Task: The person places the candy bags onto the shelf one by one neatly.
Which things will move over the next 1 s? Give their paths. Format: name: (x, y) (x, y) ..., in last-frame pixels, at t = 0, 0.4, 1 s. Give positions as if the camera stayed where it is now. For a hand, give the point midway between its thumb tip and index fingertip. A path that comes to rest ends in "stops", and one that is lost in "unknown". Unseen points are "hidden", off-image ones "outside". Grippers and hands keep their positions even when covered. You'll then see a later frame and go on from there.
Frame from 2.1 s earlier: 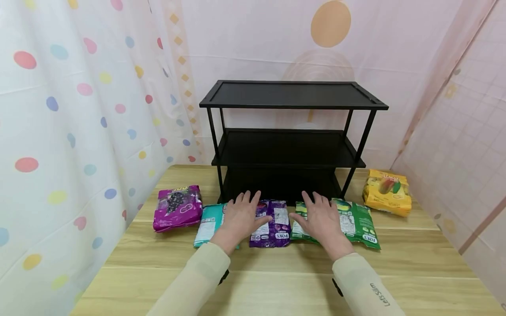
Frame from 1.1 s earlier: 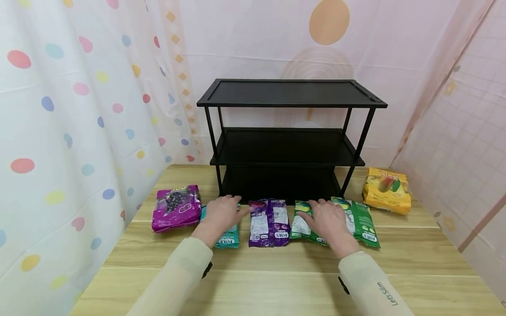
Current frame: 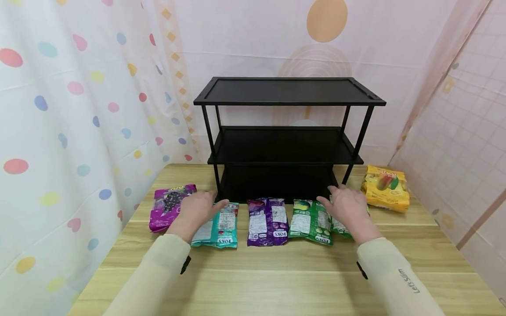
left hand: (210, 196) (206, 195) (200, 197)
right hand: (312, 192) (326, 179) (340, 167)

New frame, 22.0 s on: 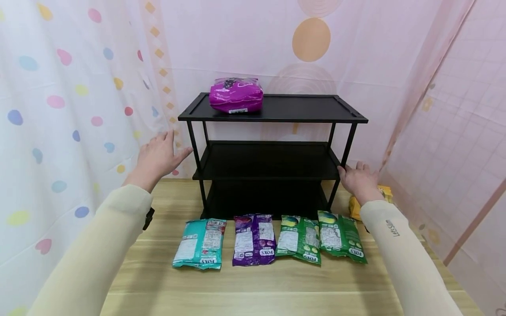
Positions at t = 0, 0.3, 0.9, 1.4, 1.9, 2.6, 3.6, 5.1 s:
left hand: (172, 139) (176, 148) (188, 159) (190, 160) (189, 165) stops

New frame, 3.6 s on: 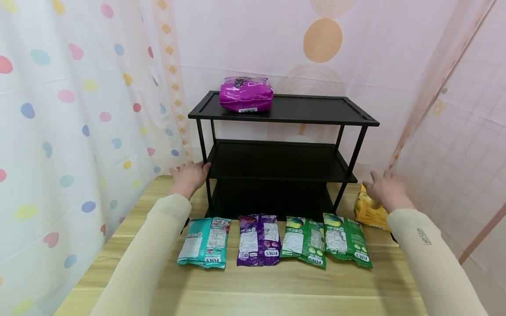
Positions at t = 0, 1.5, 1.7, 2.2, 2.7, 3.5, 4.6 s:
right hand: (353, 177) (368, 210) (371, 207) (379, 209) (381, 212) (382, 214) unknown

